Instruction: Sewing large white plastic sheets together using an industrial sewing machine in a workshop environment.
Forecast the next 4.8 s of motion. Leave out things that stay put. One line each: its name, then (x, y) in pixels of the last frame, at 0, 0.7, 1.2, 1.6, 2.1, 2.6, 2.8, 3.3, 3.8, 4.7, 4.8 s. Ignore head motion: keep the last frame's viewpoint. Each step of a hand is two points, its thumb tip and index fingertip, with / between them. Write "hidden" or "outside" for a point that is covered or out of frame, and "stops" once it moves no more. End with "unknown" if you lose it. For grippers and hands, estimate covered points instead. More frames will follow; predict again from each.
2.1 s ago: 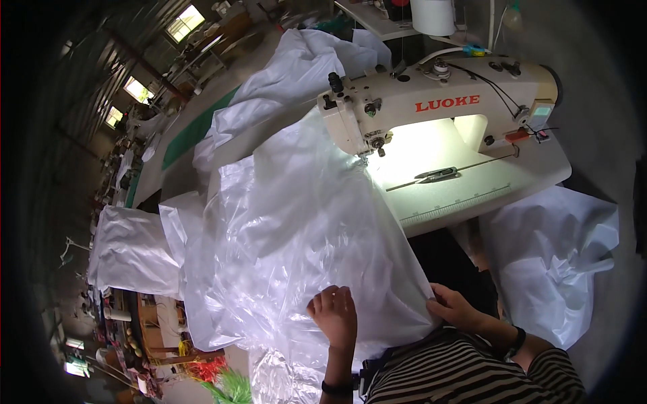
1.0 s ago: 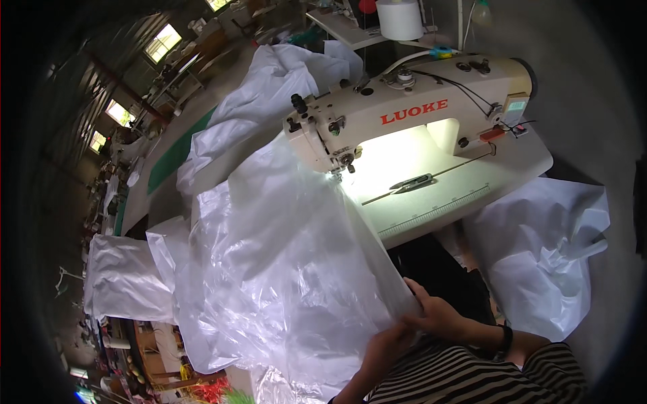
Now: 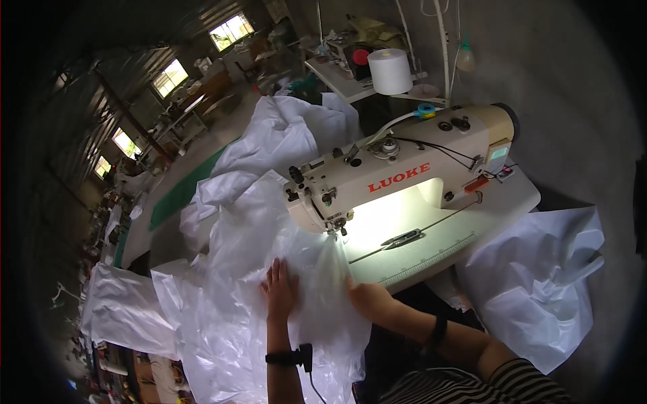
white plastic sack with clear liner: (265, 298) (266, 297) (285, 305) (284, 303) (284, 301) (265, 294) (255, 297) (253, 287) (248, 291) (237, 290) (238, 288)
left hand: (297, 278)/(283, 261) (264, 294)/(250, 281) (257, 287)/(251, 274) (360, 355)/(353, 350) (387, 363)/(383, 358) (294, 288)/(278, 273) (284, 272)/(270, 260) (321, 276)/(315, 257) (329, 261)/(324, 244) (298, 281)/(294, 263) (299, 279)/(296, 262)
right hand: (357, 294)/(354, 277) (373, 379)/(367, 372) (410, 360)/(405, 350) (405, 358)/(403, 350) (405, 336)/(398, 312) (368, 320)/(363, 297) (357, 293)/(352, 271) (362, 285)/(356, 265) (336, 266)/(336, 248) (393, 244)/(391, 234) (409, 238)/(410, 229)

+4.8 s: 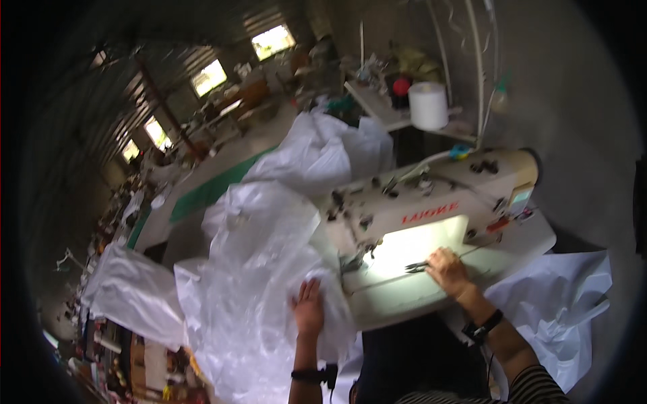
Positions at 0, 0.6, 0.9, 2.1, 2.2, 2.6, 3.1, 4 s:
white plastic sack with clear liner: (258, 298) (261, 290) (262, 301) (258, 304) (256, 309) (246, 332) (255, 331) (158, 348)
metal thread snips: (420, 267) (425, 255) (422, 258) (358, 279) (368, 274) (368, 299) (377, 288) (389, 272)
left hand: (318, 298)/(317, 282) (314, 300)/(313, 286) (314, 299)/(314, 285) (319, 311)/(318, 299) (318, 310)/(317, 300) (323, 344)/(319, 337) (347, 343)/(348, 338) (299, 347)/(298, 342)
right hand: (427, 271)/(430, 263) (428, 259)/(432, 258) (424, 265)/(429, 258) (366, 283)/(372, 279) (378, 281)/(383, 277) (331, 322)/(313, 316) (353, 354)/(334, 351) (405, 295)/(398, 282)

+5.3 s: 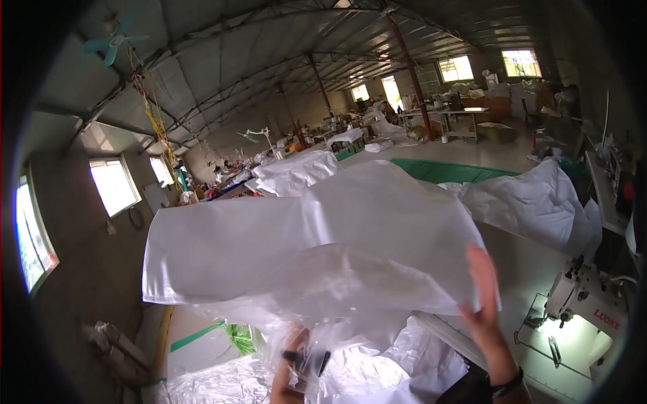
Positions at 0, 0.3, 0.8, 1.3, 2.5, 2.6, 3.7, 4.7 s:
white plastic sack with clear liner: (318, 247) (336, 257) (409, 323) (408, 326) (413, 330) (402, 336) (417, 348) (378, 337)
left hand: (293, 335)/(293, 329) (256, 374)/(257, 374) (256, 354)/(257, 350) (430, 297)/(423, 275) (412, 320)/(419, 303) (401, 328)/(406, 313) (440, 339)/(446, 331) (347, 282)/(348, 276)
right hand: (459, 296)/(479, 250) (437, 284)/(435, 280) (498, 259)/(497, 252) (512, 316)/(521, 294) (493, 309)/(493, 306) (475, 338)/(475, 333) (463, 343)/(468, 342) outside/(397, 403)

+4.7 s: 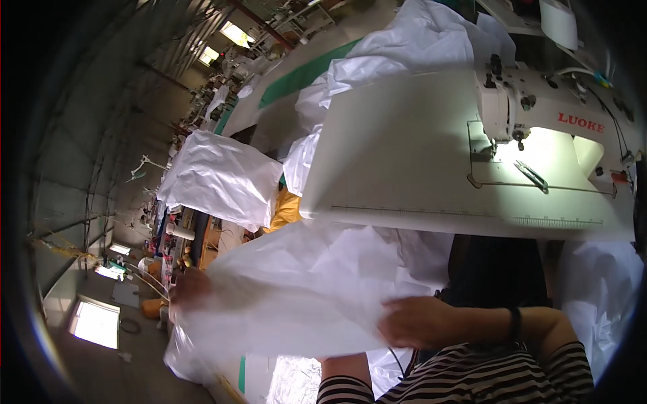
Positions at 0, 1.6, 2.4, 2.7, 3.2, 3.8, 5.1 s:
white plastic sack with clear liner: (298, 293) hidden hidden hidden (367, 248) (353, 248) (368, 268)
white woven plastic sheet: (598, 298) hidden hidden hidden (422, 52) (344, 168) (405, 167)
left hand: (223, 264)/(224, 256) (437, 149)/(425, 141) (432, 143)/(419, 137) (416, 151)/(411, 145) (344, 143)/(345, 136) (392, 160)/(396, 157) (343, 198)/(337, 198)
right hand: (388, 342)/(383, 337) (582, 299)/(605, 286) (611, 326)/(610, 317) unknown

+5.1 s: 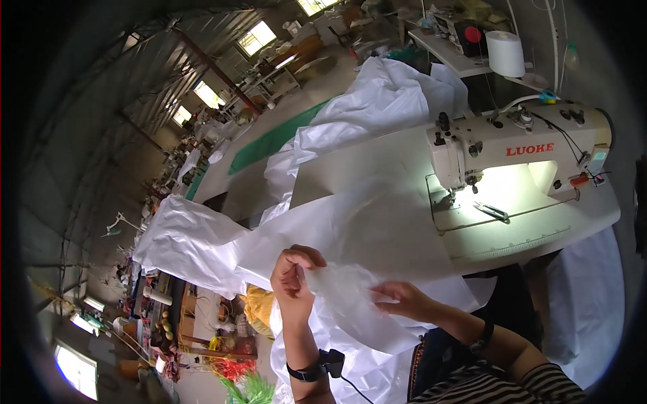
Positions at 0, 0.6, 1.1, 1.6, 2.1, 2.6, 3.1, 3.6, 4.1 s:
white plastic sack with clear liner: (344, 323) (355, 322) (345, 328) (343, 335) (364, 349) (366, 344) (371, 327) (378, 264) (394, 273)
white woven plastic sheet: (359, 237) (359, 237) (359, 237) (359, 237) (359, 237) (359, 237) (359, 237) (314, 225) (325, 223)
left hand: (313, 266)/(308, 266) (320, 248)/(317, 242) (297, 261)/(289, 242) (289, 261)/(273, 257) (323, 276)/(306, 265) (343, 265)/(335, 264) (327, 250)/(313, 251) (375, 164)/(371, 164) (404, 192)/(399, 193)
right hand: (382, 297)/(382, 292) (399, 316)/(397, 298) (396, 326)/(397, 312) (426, 316)/(428, 312) (403, 313)/(398, 267) (376, 327)/(374, 288) (414, 320)/(411, 298) (425, 291)/(426, 295) (457, 311)/(464, 299)

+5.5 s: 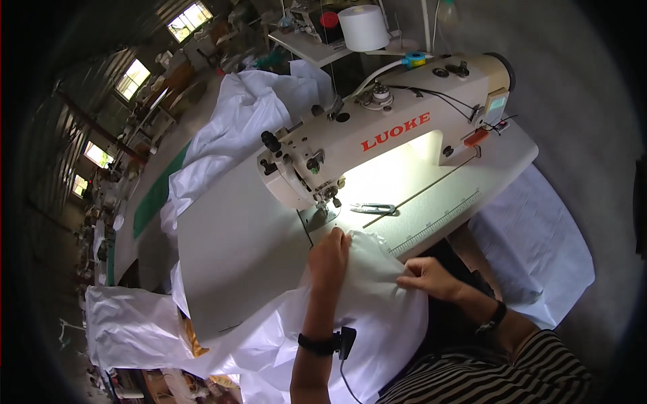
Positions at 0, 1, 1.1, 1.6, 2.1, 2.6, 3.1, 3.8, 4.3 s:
white plastic sack with clear liner: (354, 328) (346, 332) (346, 332) (337, 334) (317, 324) (307, 322) stops
white woven plastic sheet: (248, 343) (246, 340) (246, 340) (248, 334) (242, 325) (238, 325) stops
left hand: (350, 238)/(344, 239) (354, 242)/(357, 235) (352, 244)/(356, 235) (352, 257)/(346, 241) (336, 235)/(331, 219) (337, 238)/(333, 222) (335, 232)/(335, 217) (339, 243)/(342, 229) (331, 243)/(336, 228)
right hand: (397, 283)/(398, 283) (380, 268)/(381, 260) (379, 270)/(381, 260) (369, 271)/(364, 257) (348, 246)/(348, 238) (352, 247)/(348, 231) (345, 189)/(348, 196) (345, 191)/(347, 198) (360, 222)/(363, 226)

